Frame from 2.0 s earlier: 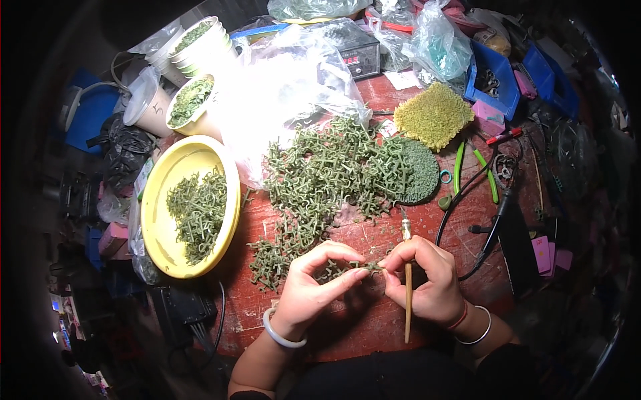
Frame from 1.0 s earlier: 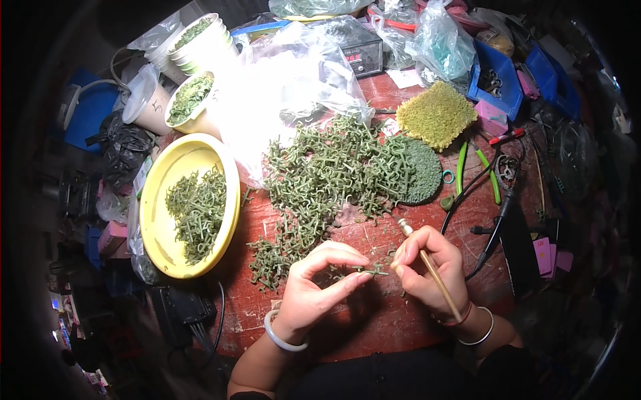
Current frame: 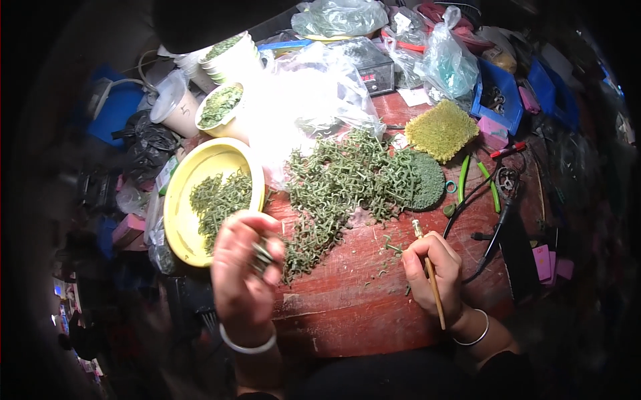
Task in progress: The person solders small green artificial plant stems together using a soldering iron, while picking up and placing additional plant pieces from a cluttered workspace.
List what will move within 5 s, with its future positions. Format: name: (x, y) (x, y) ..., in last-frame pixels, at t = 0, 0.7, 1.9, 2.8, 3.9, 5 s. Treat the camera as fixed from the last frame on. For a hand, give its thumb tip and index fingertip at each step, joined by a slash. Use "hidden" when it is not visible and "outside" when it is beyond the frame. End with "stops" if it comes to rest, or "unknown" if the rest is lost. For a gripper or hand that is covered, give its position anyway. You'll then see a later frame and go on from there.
wooden-handled craft knife: (429, 269) (426, 270) (424, 273) (438, 261) (485, 228) (465, 253)
black soldering iron: (505, 215) (505, 215) (505, 215) (505, 215) (468, 199) (429, 248)
small green plant stem: (394, 248) (389, 247) (362, 258) (360, 256) stops
left hand: (240, 228)/(256, 217) (288, 216)/(282, 187) (351, 259)/(356, 246) (348, 255)/(351, 243) (346, 253)/(348, 241) (351, 257)/(352, 244)
right hand: (407, 253)/(413, 257) (401, 255)/(405, 258) (394, 260)/(395, 254) (414, 238)/(411, 237) (472, 206)/(481, 200) (429, 260)/(446, 238)

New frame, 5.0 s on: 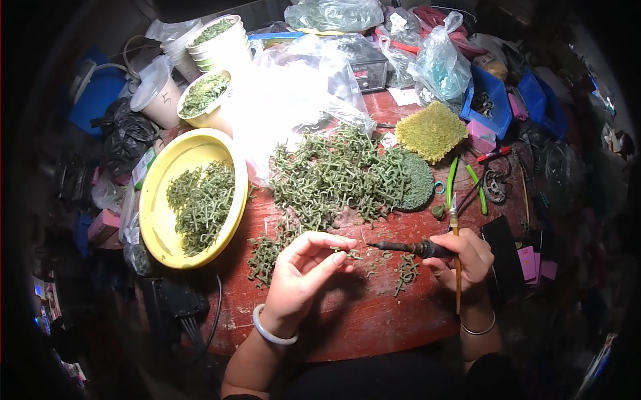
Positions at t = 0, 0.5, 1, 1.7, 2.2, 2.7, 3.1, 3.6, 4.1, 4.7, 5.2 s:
black soldering iron: (421, 249) (413, 256) (410, 256) (412, 255) (422, 241) (418, 238) (421, 236) (424, 233) (423, 233) (427, 230) (431, 228)
small green plant stem: (347, 252) (346, 253) (346, 252) (352, 269) (356, 280) (356, 299) (375, 286) (353, 265) (352, 251) stops

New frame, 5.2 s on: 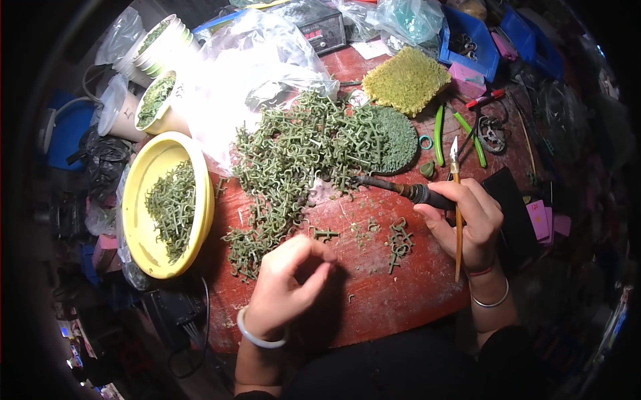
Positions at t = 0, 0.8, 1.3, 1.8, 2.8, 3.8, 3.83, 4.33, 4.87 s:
wooden-handled craft knife: (459, 209) (455, 208) (456, 208) (456, 209) (457, 210) (454, 211) (454, 211) (438, 229) (438, 230)
black soldering iron: (416, 193) (413, 192) (413, 193) (414, 194) (414, 195) (411, 197) (411, 197) (396, 224) (396, 223)
small green plant stem: (324, 233) (324, 233) (324, 233) (324, 233) (324, 233) (321, 239) (321, 239) (339, 268) (342, 278)
left hand: (331, 269)/(328, 260) (351, 305)/(354, 292) (341, 273)/(346, 263) (345, 272)/(349, 244) (335, 271)/(337, 265) (315, 246)/(316, 234) (315, 246)/(316, 236) (327, 278)/(331, 270) (329, 287)/(334, 278)

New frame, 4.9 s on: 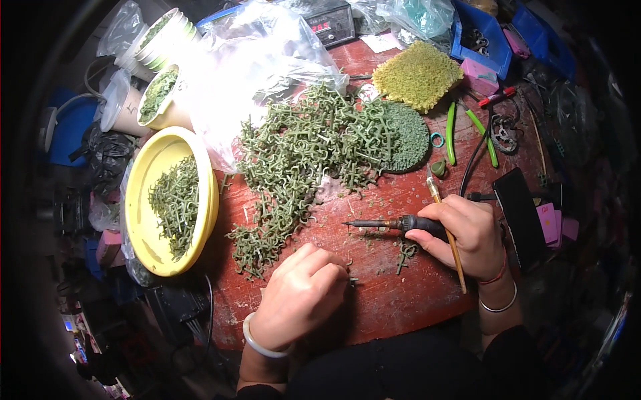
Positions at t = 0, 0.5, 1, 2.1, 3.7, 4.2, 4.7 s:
wooden-handled craft knife: (449, 231) (450, 230) hidden (453, 227) (443, 242) stops
black soldering iron: (406, 223) (407, 221) hidden (409, 216) (404, 239) stops
small green plant stem: (350, 280) (354, 279) (361, 287) (342, 260) (345, 255) stops
left hand: (335, 286)/(340, 278) (343, 282)/(348, 271) (350, 289)/(354, 281) (332, 275)/(337, 262) (329, 268)/(339, 257) unknown

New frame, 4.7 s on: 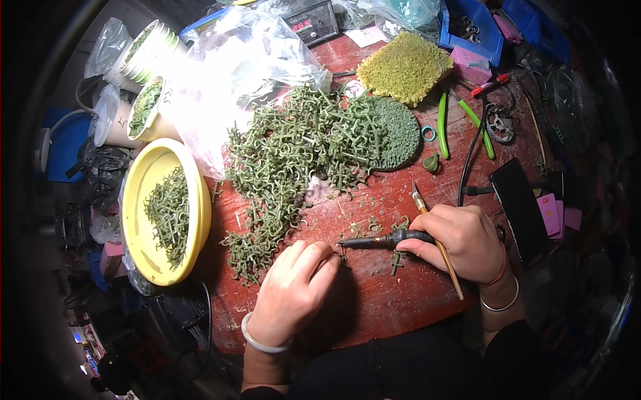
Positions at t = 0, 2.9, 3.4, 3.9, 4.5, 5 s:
wooden-handled craft knife: (438, 240) (439, 240) (439, 241) (454, 221) (462, 226) (462, 227)
black soldering iron: (398, 238) (398, 237) (398, 238) (408, 205) (415, 224) (415, 226)
small green plant stem: (340, 256) hidden (342, 257) (346, 257) (335, 247) (330, 244)
right hand: (404, 251)/(422, 233) (405, 249)/(423, 233) (405, 251)/(422, 233) (412, 222)/(430, 208) (417, 239)/(437, 210) (416, 240)/(435, 210)

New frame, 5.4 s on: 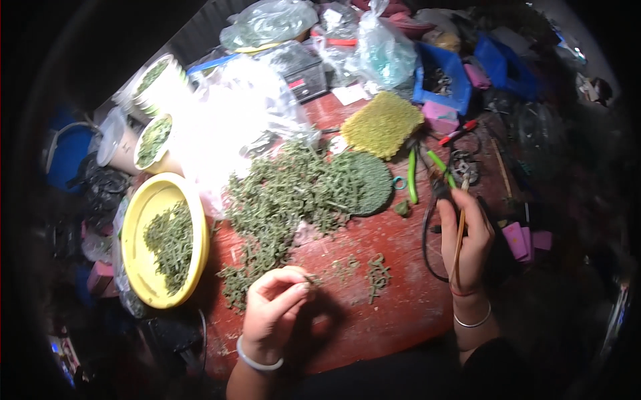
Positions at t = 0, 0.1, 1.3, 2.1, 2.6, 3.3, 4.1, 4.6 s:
wooden-handled craft knife: (461, 230) (477, 217) (375, 270) (377, 265) (388, 265) (400, 278) (397, 276) (395, 281)
black soldering iron: (438, 184) (470, 169) (456, 201) stops
small green plant stem: (311, 281) (307, 280) (338, 282) (337, 277) (329, 273) (323, 271) (322, 273) hidden
left hand: (305, 291)/(302, 280) (299, 287)/(296, 278) (329, 293)/(331, 281) (333, 294)/(333, 273) (317, 281)/(323, 268) (312, 280)/(315, 265) (311, 280)/(314, 266) unknown
right hand: (440, 207)/(452, 193) (466, 196)/(473, 178) (344, 272)/(340, 265) (346, 268)/(347, 264) (376, 259)/(357, 238) (369, 281)/(357, 277) (365, 281)/(352, 276) (362, 284)/(349, 281)

